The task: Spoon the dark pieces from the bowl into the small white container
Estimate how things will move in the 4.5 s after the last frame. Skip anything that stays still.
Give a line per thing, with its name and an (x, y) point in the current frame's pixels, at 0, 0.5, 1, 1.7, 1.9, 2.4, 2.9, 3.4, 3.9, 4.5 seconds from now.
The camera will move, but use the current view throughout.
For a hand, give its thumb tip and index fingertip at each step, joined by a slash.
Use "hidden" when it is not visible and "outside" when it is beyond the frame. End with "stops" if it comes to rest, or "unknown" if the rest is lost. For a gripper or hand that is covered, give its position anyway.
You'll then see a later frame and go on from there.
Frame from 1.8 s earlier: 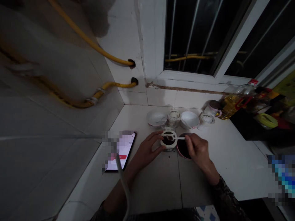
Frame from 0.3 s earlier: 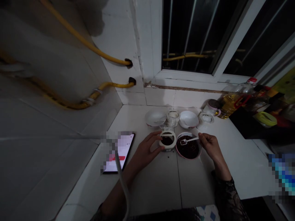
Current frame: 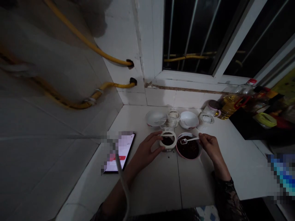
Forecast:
small white plastic spoon: (189, 140) (175, 141) (184, 141) (189, 141) (190, 141) (184, 136) (193, 141) (190, 146) (191, 142) (190, 134)
right hand: (198, 133)/(202, 144) (182, 140)/(181, 146) (192, 135)/(192, 143) (198, 134)/(202, 145) (198, 133)/(201, 144) (196, 131)/(196, 143) (201, 135)/(205, 146) (195, 138)/(202, 149) (198, 134)/(203, 144) (198, 128)/(199, 140)

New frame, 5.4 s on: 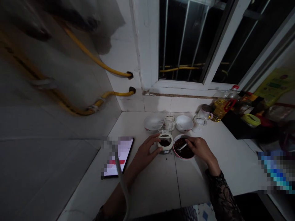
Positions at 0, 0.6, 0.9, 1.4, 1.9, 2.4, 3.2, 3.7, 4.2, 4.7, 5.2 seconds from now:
small white plastic spoon: (183, 147) (186, 143) (186, 142) (185, 137) (178, 138) (181, 145) (186, 141) (180, 136) (188, 138) (184, 148) (187, 145)
right hand: (186, 140)/(189, 147) (191, 135)/(196, 144) (191, 134)/(196, 144) (192, 130)/(194, 141) (187, 135)/(187, 143) (185, 138)/(187, 146) (192, 133)/(197, 144) (189, 132)/(190, 143) (195, 133)/(198, 143) (187, 141)/(189, 150) (192, 137)/(199, 146)

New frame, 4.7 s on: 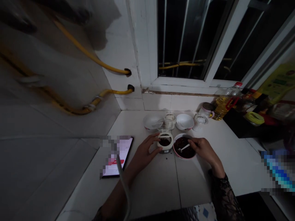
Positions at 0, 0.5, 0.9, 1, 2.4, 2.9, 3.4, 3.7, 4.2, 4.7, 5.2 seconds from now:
small white plastic spoon: (184, 148) (187, 144) (187, 141) (184, 140) (182, 145) (186, 142) (184, 147) (186, 144) (184, 138) (180, 136) (189, 146)
right hand: (188, 140)/(189, 149) (193, 136)/(200, 146) (193, 133)/(199, 144) (192, 132)/(197, 144) (187, 138)/(190, 148) (193, 134)/(199, 144) (188, 139)/(194, 149) (193, 135)/(199, 145) (193, 132)/(197, 143) (189, 135)/(187, 141) (192, 139)/(195, 148)

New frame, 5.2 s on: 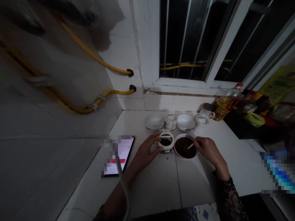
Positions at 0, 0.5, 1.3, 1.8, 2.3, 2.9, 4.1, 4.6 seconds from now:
small white plastic spoon: (190, 146) (191, 143) (183, 136) (185, 137) (185, 145) (188, 143) (191, 141) (186, 145)
right hand: (193, 139)/(196, 148) (197, 136)/(205, 146) (192, 131)/(197, 143) (193, 134)/(194, 143) (189, 137)/(194, 148) (194, 135)/(200, 145) (196, 134)/(200, 144) (191, 136)/(196, 146)

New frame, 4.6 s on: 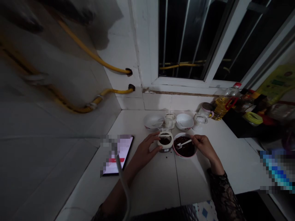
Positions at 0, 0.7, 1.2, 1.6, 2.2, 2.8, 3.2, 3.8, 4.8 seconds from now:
small white plastic spoon: (184, 144) (186, 141) (169, 140) (187, 140) (186, 144) (187, 142) (182, 136) (186, 137) (186, 141)
right hand: (189, 135)/(195, 145) (192, 134)/(197, 144) (176, 140)/(177, 145) (193, 133)/(199, 143) (191, 136)/(198, 146) (193, 134)/(199, 144) (192, 130)/(195, 142) (193, 132)/(197, 142) (192, 134)/(198, 144)

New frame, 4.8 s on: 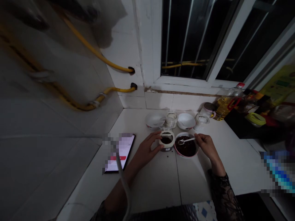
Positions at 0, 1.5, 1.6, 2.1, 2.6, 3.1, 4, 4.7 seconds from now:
small white plastic spoon: (187, 141) (184, 144) (186, 143) (188, 141) (185, 137) (177, 137) (187, 143) (188, 142)
right hand: (193, 133)/(199, 144) (188, 138)/(191, 147) (189, 137)/(195, 147) (195, 134)/(200, 144) (193, 131)/(196, 142) (186, 136)/(184, 143) (193, 136)/(200, 145) (194, 135)/(200, 144)

